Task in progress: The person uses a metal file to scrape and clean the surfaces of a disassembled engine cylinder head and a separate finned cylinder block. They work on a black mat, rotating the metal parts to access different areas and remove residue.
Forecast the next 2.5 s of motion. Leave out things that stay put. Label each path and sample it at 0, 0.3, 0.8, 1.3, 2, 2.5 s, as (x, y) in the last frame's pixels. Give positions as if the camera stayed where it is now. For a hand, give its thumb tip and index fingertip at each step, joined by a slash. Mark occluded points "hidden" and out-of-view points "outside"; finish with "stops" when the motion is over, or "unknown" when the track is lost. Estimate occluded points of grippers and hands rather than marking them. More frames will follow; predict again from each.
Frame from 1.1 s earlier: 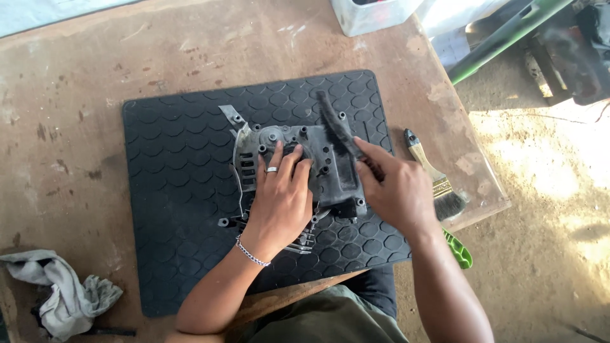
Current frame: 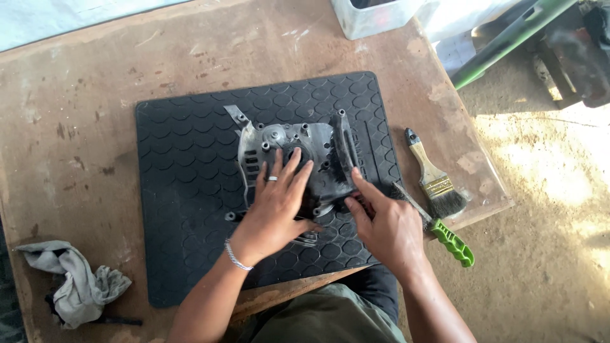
grey finned metal engine block: (297, 177) (304, 179) (313, 179) stops
dark wire brush with red and black handle: (353, 166) (359, 158) (368, 175) (363, 168) (364, 187) (367, 176)
left hand: (318, 231)/(310, 163) (349, 230)/(326, 168) (340, 225)/(341, 173) (331, 193)/(345, 161) (330, 192)/(334, 169) (328, 193)/(335, 167)
right hand: (348, 202)/(350, 173) (358, 193)/(361, 158) (363, 215)/(369, 172) (360, 203)/(366, 162) (362, 224)/(367, 186) (367, 205)/(371, 171)

